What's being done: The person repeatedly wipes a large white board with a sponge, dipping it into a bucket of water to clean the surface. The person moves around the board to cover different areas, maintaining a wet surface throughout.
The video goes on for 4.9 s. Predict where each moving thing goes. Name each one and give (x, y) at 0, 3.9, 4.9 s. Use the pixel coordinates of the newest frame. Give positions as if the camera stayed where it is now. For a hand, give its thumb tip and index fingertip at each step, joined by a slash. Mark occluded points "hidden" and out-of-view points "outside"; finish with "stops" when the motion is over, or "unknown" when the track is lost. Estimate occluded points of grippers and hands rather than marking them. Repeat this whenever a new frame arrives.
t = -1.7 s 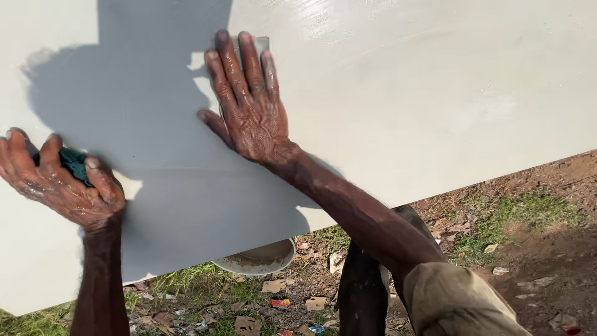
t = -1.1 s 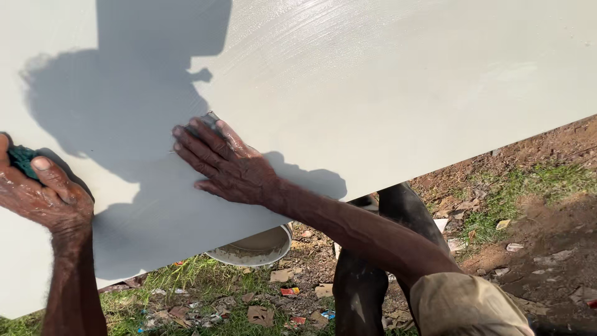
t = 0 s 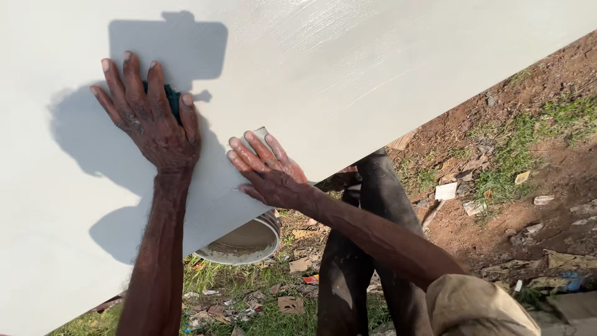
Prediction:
dark green sponge: (166, 101) (251, 2) outside
small gray sandpaper piece: (257, 140) outside hidden
left hand: (182, 92)/(158, 66) outside outside
right hand: (261, 162)/(260, 125) outside outside

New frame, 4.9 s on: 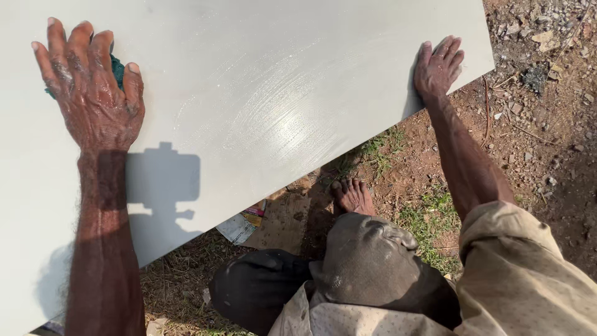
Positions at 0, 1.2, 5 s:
dark green sponge: (112, 72) (90, 91) (154, 96)
left hand: (126, 75)/(108, 45) (104, 88)/(79, 67) (172, 89)/(143, 75)
right hand: (407, 49)/(436, 34) (392, 12)/outside outside

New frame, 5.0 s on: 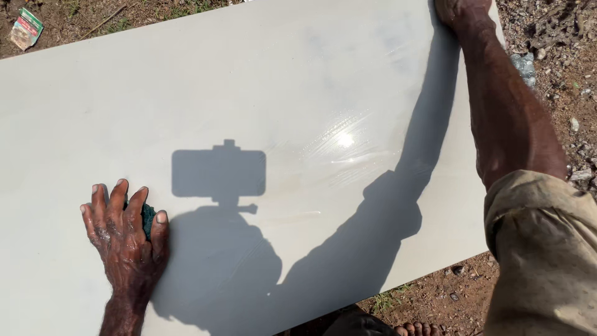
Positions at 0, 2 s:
dark green sponge: (145, 218) (159, 206)
left hand: (161, 214)/(144, 194) (172, 198)/(155, 182)
right hand: outside (337, 43)/(338, 20)

